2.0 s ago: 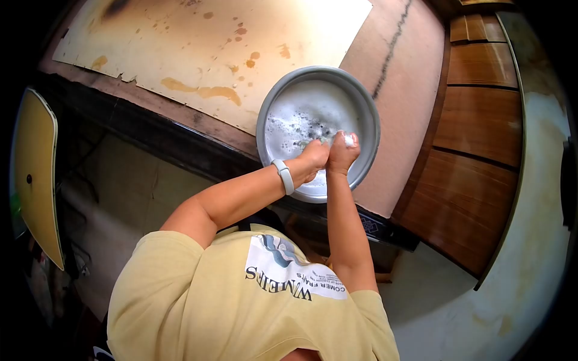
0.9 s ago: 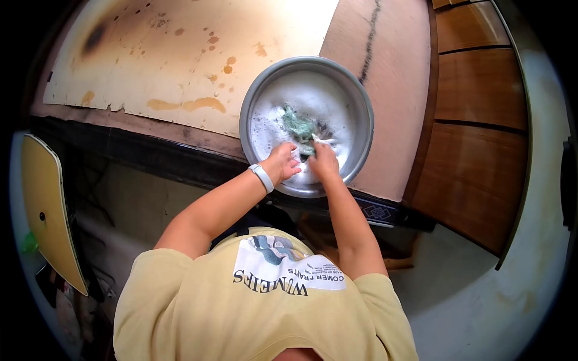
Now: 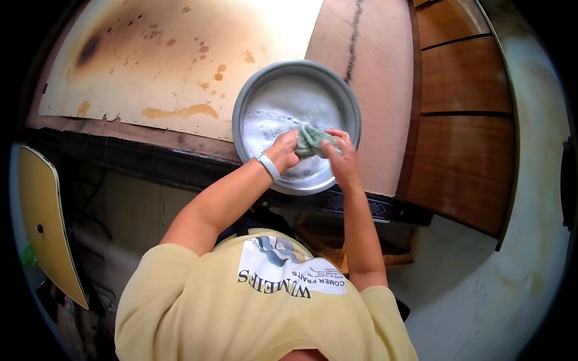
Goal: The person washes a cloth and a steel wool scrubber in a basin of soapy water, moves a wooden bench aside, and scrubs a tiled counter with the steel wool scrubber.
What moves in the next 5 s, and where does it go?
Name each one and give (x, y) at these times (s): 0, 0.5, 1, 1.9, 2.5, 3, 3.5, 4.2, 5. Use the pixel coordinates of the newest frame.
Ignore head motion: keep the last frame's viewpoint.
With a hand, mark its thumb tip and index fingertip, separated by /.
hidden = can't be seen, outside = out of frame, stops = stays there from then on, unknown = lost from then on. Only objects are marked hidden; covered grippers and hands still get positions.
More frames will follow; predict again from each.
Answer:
light green cloth: (312, 140) (314, 132) (317, 132) (302, 124) (292, 158) (305, 137) (310, 141) (309, 150) (308, 161)
left hand: (307, 125)/(316, 127) (311, 121)/(319, 126) (312, 123)/(318, 134) (287, 127)/(287, 130) (282, 136)/(291, 145) (300, 117)/(305, 128) (319, 121)/(322, 133) (317, 130)/(318, 134) (321, 145)/(318, 152)
right hand: (325, 144)/(324, 139) (312, 123)/(309, 122) (325, 119)/(323, 124) (308, 150)/(313, 140) (307, 149)/(302, 150) (299, 149)/(301, 150) (324, 124)/(324, 125) (328, 127)/(323, 130) (332, 122)/(323, 130)

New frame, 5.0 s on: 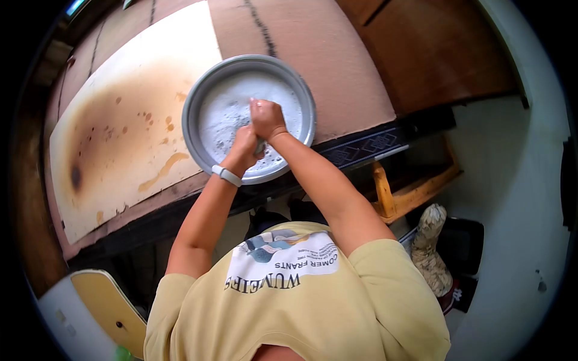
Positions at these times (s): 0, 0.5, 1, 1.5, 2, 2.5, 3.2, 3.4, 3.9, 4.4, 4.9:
light green cloth: (259, 143) (268, 108) (268, 113) (255, 135) (248, 133) (254, 129) (258, 130) (252, 126) (244, 129) (257, 139) (235, 128)
left hand: (261, 122)/(262, 130) (224, 108)/(225, 104) (243, 140)/(243, 148) (234, 128)/(252, 128) (240, 116)/(254, 116) (250, 113)/(258, 114) (237, 121)/(246, 123) (222, 131)/(216, 123) (242, 143)/(243, 148) (243, 133)/(250, 134) (224, 117)/(237, 115)
right hand: (252, 98)/(254, 109) (297, 94)/(295, 102) (270, 138)/(273, 130) (264, 117)/(255, 118) (236, 128)/(242, 125) (246, 110)/(251, 109) (263, 105)/(262, 110) (286, 100)/(281, 105) (270, 149)/(262, 138) (260, 133)/(252, 130) (222, 129)/(221, 129)

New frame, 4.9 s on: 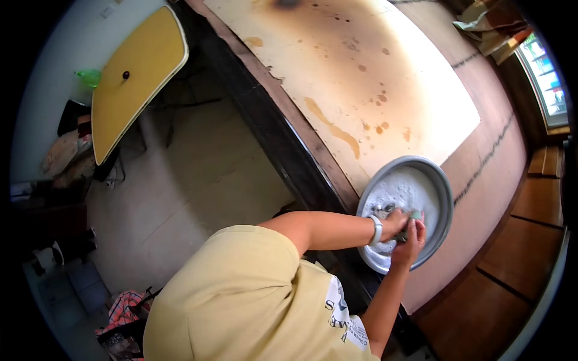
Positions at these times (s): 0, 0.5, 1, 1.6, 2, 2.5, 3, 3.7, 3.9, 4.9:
light green cloth: (409, 225) (415, 227) (400, 234) (387, 218) (391, 241) (405, 241) (407, 242) (411, 233) (411, 231) (420, 239)
left hand: (414, 209)/(413, 214) (414, 217)/(407, 226) (397, 215)/(395, 208) (392, 232)/(392, 227) (403, 220)/(402, 233) (424, 231)/(416, 240) (419, 235)/(421, 241) (410, 246)/(404, 244) (411, 241)/(404, 241) (417, 247)/(407, 247)
right hand: (413, 221)/(413, 220) (423, 215)/(420, 224) (416, 236)/(411, 245) (385, 234)/(393, 231) (393, 255)/(396, 248) (423, 232)/(420, 236) (435, 238)/(423, 214) (419, 217)/(418, 208) (419, 218)/(419, 212) (445, 241)/(439, 221)

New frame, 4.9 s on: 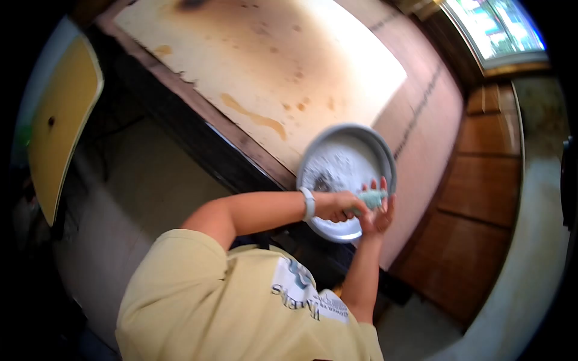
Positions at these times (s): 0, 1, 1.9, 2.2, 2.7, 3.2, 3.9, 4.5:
light green cloth: (368, 199) (340, 196) (328, 298) (299, 333) (279, 348) (249, 350) (167, 350) (130, 351)
left hand: (368, 208)/(358, 211) (344, 208)/(340, 202) (328, 300)/(333, 297) (302, 333)/(306, 330) (288, 342)/(290, 343) (256, 340)/(257, 340) (197, 349)/(198, 349) outside/(139, 356)
right hand: (395, 194)/(383, 178) (363, 187)/(360, 183) (326, 303)/(331, 301) (290, 338)/(295, 336) (267, 351)/(270, 349) outside/(237, 357) (149, 358)/(151, 356) outside

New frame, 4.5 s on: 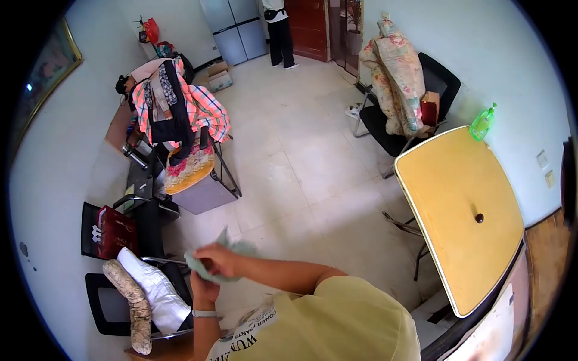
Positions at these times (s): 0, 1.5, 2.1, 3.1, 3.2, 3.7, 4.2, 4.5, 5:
light green cloth: (217, 257) (204, 267) (215, 273) (246, 267) (227, 273) (230, 266) (194, 243) (192, 250) (243, 275)
left hand: (195, 261)/(206, 257) (193, 268)/(199, 256) (214, 274)/(214, 269) outside outside outside (197, 355)/(200, 355) (168, 341)/(171, 343) (167, 334)/(169, 335)
right hand: (195, 249)/(197, 257) (199, 259)/(197, 265) (213, 265)/(212, 269) (235, 261)/(234, 264) (216, 266)/(217, 270) (219, 259)/(223, 264) (186, 239)/(187, 243) (184, 242)/(186, 246) (238, 260)/(237, 263)

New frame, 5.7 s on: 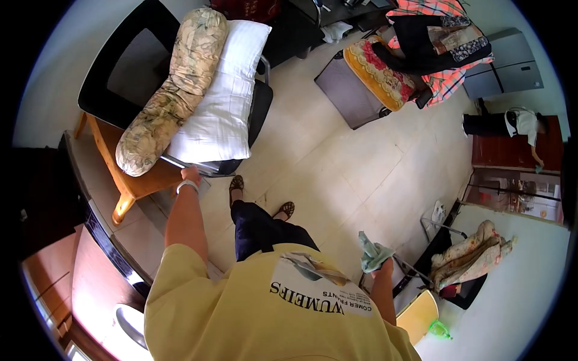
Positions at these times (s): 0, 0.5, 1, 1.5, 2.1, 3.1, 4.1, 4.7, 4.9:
light green cloth: (373, 254) (369, 259) (340, 208) (301, 206) (227, 205) (261, 191) (344, 286) (328, 225) (299, 205)
black mesh chair with pillows: (190, 99) (204, 118) (185, 124) (185, 124) (196, 117) (213, 123) (398, 199) stops
left hand: (195, 162)/(196, 163) (233, 184)/(228, 188) (186, 214)/(192, 219) (101, 102)/(93, 95) (110, 102)/(108, 104) (121, 128)/(119, 130) (319, 175)/(319, 169) (133, 205)/(131, 209) (120, 184)/(114, 190)
right hand: (387, 248)/(379, 243) (382, 251)/(376, 250) (352, 197)/(340, 191) (304, 196)/(302, 191) (223, 203)/(226, 191) (262, 198)/(267, 188) (346, 284)/(344, 279) (328, 219)/(328, 213) (301, 198)/(300, 191)

